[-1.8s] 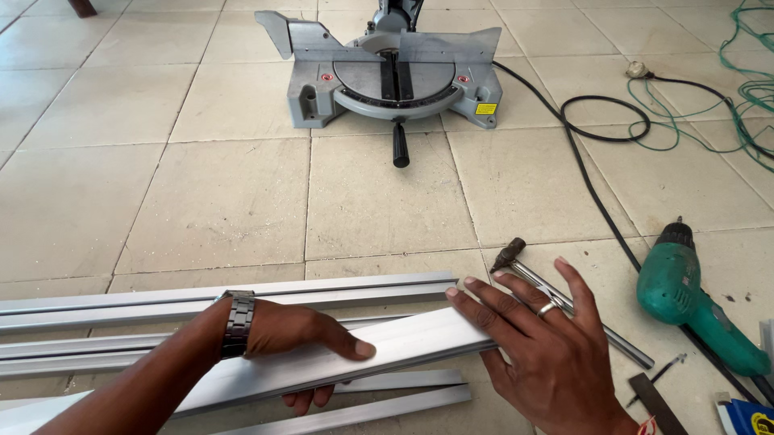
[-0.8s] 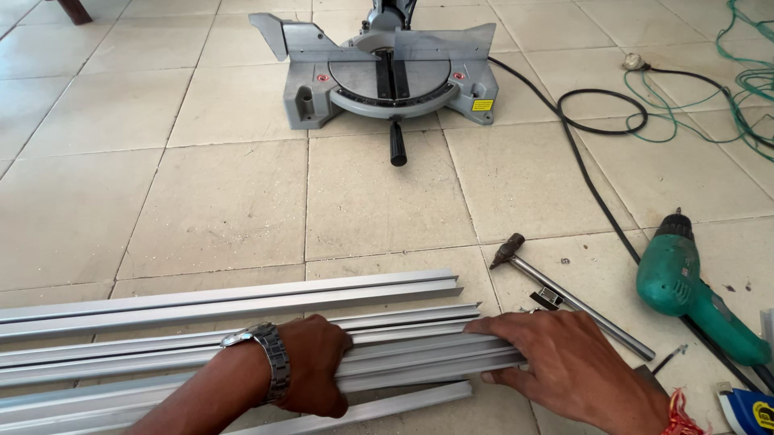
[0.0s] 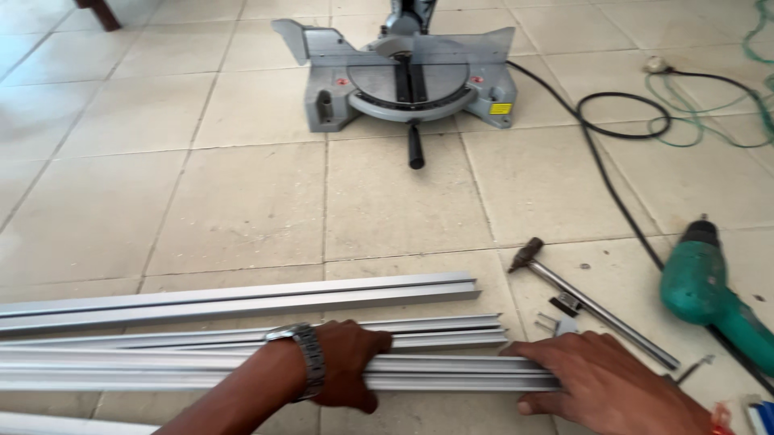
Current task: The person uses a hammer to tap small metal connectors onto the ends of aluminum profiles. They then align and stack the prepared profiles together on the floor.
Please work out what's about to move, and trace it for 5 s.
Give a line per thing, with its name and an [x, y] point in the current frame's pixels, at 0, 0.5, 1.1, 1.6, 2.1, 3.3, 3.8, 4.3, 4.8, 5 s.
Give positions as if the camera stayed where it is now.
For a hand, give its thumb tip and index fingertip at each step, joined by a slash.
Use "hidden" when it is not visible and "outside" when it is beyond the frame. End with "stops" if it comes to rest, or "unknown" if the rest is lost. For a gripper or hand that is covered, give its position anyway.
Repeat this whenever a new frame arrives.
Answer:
grooved aluminum profile: [260, 370] [252, 379] [249, 363] [246, 354] [248, 359] [283, 358] [283, 358] [283, 358] [283, 358] [279, 353]
grooved aluminum profile: [248, 338] [248, 338] [242, 336] [237, 325] [272, 319] stops
aluminum channel profile with angled end: [79, 425] [79, 425] [79, 425] [79, 425] [79, 425] [277, 347] [255, 228] [257, 237] [265, 231] [265, 231]
left hand: [373, 411]/[377, 360] [375, 414]/[385, 362] [362, 379]/[363, 346] [356, 366]/[342, 333] [335, 337]/[348, 314] [250, 384]/[264, 342] [324, 244]/[332, 214] [316, 250]/[323, 225] [376, 320]/[375, 297] [378, 338]/[382, 305]
right hand: [505, 405]/[509, 356] [526, 409]/[527, 372] [502, 373]/[497, 324] [486, 350]/[485, 306] [514, 354]/[515, 301] [504, 331]/[483, 289] [515, 248]/[503, 204] [488, 243]/[465, 215] [518, 344]/[508, 283] [508, 345]/[501, 276]

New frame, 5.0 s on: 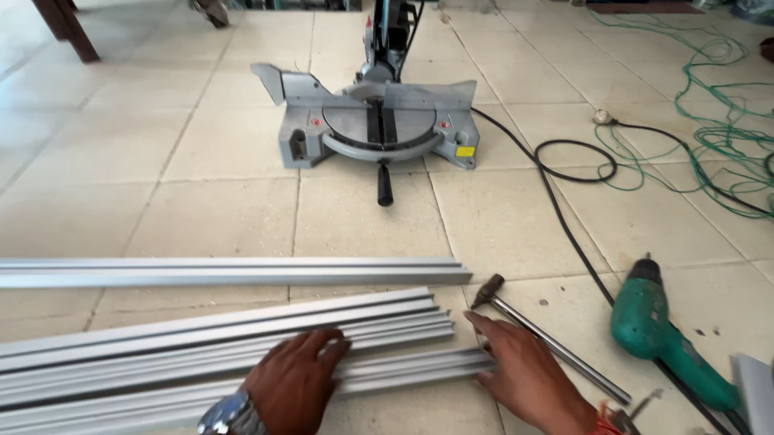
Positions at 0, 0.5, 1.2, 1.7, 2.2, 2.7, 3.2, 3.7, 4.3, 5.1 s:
grooved aluminum profile: [236, 396] [231, 404] [214, 411] [224, 418] [230, 423] [228, 417] [239, 406] stops
grooved aluminum profile: [230, 360] [220, 368] [206, 377] [219, 384] [228, 390] [227, 382] stops
aluminum channel profile: [218, 327] [218, 327] [212, 339] [200, 333] [194, 292] [217, 292] stops
small metal connector with screws: [528, 364] [528, 364] [528, 364] [528, 364] [525, 366] [523, 367] [498, 362] [444, 370] [433, 367] [428, 367]
left hand: [343, 378]/[349, 342] [371, 415]/[370, 341] [345, 346]/[341, 311] [257, 329]/[308, 310] [291, 312]/[308, 270] [338, 426]/[333, 355] [386, 424]/[374, 350] [434, 389]/[433, 366] [423, 382]/[425, 360] [422, 386]/[413, 364]
right hand: [474, 383]/[468, 312] [451, 391]/[458, 338] [445, 423]/[428, 337] [459, 430]/[432, 355] [480, 427]/[449, 361] [541, 368]/[531, 352] [499, 377]/[495, 341] [469, 371]/[467, 336] [504, 319]/[502, 306] [510, 314]/[511, 306]

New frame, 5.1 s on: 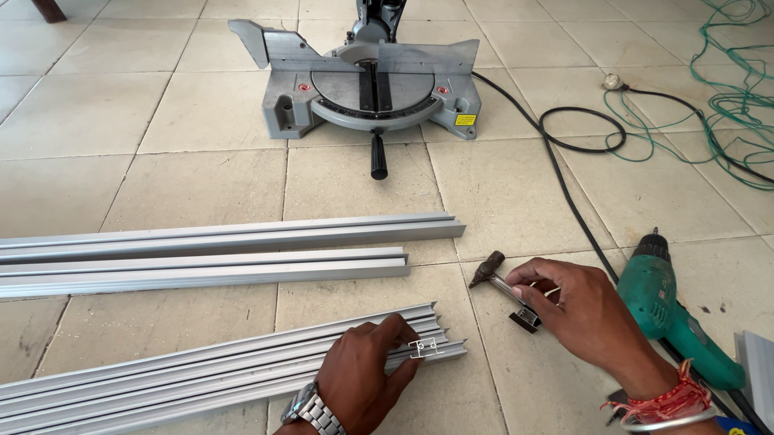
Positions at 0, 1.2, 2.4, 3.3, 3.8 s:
small metal connector with screws: [423, 348] [420, 347] [453, 391] [451, 379] [457, 380]
left hand: [417, 365]/[409, 343] [415, 364]/[405, 343] [445, 408]/[439, 388] [442, 394]/[434, 366] [442, 392]/[438, 366]
right hand: [509, 291]/[511, 283] [505, 300]/[506, 293] [477, 386]/[468, 347] [475, 396]/[459, 364] [474, 386]/[455, 363]

